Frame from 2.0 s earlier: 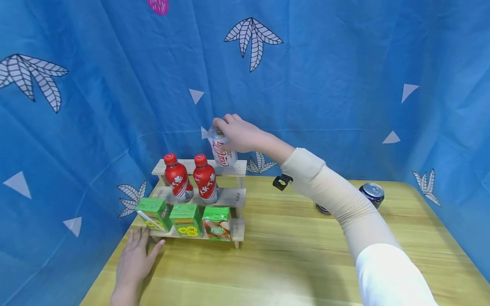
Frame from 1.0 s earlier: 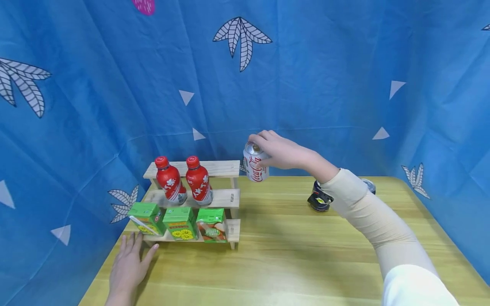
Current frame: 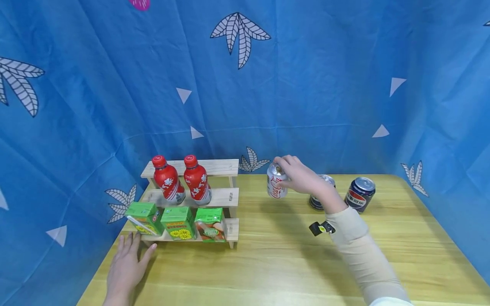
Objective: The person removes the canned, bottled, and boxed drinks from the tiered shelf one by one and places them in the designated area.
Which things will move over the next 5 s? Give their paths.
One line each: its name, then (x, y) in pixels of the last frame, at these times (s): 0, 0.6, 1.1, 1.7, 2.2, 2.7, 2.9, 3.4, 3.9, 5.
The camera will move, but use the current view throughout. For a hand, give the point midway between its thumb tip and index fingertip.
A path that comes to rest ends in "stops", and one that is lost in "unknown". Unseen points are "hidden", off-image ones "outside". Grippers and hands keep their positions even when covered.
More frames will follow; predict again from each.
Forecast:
silver Coca-Cola can: (277, 181) (282, 189) (282, 192) (284, 191) stops
right hand: (278, 173) (283, 181) (283, 183) (285, 182) (285, 182) (282, 178) (279, 178) (261, 181) (237, 180) (200, 175)

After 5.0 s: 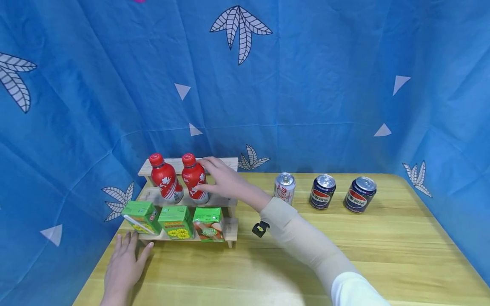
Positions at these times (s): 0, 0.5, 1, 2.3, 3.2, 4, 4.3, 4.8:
red drink bottle: (194, 179) (195, 179) (195, 180) (236, 184) (281, 197) (317, 201) (332, 202) (352, 207)
right hand: (199, 174) (193, 178) (195, 178) (234, 183) (279, 198) (316, 203) (331, 203) (351, 208)

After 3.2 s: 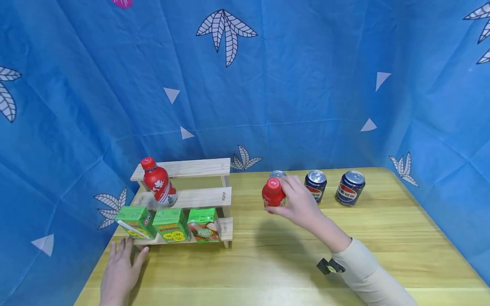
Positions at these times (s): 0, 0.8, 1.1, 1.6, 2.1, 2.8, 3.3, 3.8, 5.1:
red drink bottle: (273, 195) (308, 196) (323, 197) (343, 200) (346, 204) (345, 205) stops
right hand: (271, 195) (308, 198) (321, 198) (341, 202) (345, 203) (344, 203) (344, 202) (346, 200) (326, 199)

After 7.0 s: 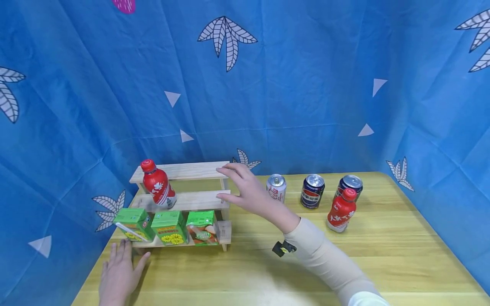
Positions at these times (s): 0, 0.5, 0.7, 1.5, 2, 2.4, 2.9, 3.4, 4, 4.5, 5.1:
red drink bottle: (157, 184) (157, 184) (157, 184) (157, 184) (157, 185) (157, 185) (158, 185) (168, 182) (182, 183) (200, 183) (223, 185)
right hand: (220, 182) (195, 182) (187, 181) (165, 180) (159, 180) (157, 181) (160, 181) (169, 179) (183, 180) (200, 180) (223, 182)

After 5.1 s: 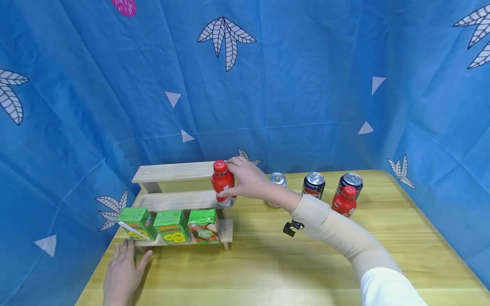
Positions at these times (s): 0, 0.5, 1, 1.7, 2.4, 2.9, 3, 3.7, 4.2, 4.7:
red drink bottle: (224, 184) (241, 187) (258, 192) (276, 196) (289, 203) (293, 205) stops
right hand: (223, 181) (241, 184) (258, 190) (275, 191) (290, 200) (294, 202) (295, 202) (298, 202) (299, 199) (294, 191)

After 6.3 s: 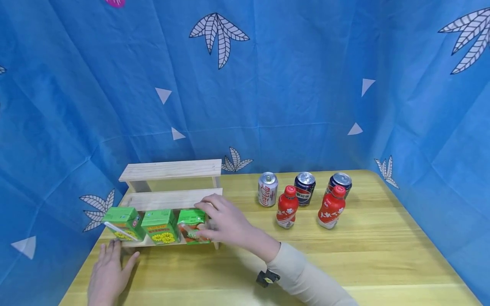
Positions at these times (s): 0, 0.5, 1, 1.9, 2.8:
green drink carton with orange picture: (194, 226) (193, 226) (194, 226) (198, 228) (227, 227)
right hand: (198, 218) (189, 220) (189, 220) (193, 223) (222, 221)

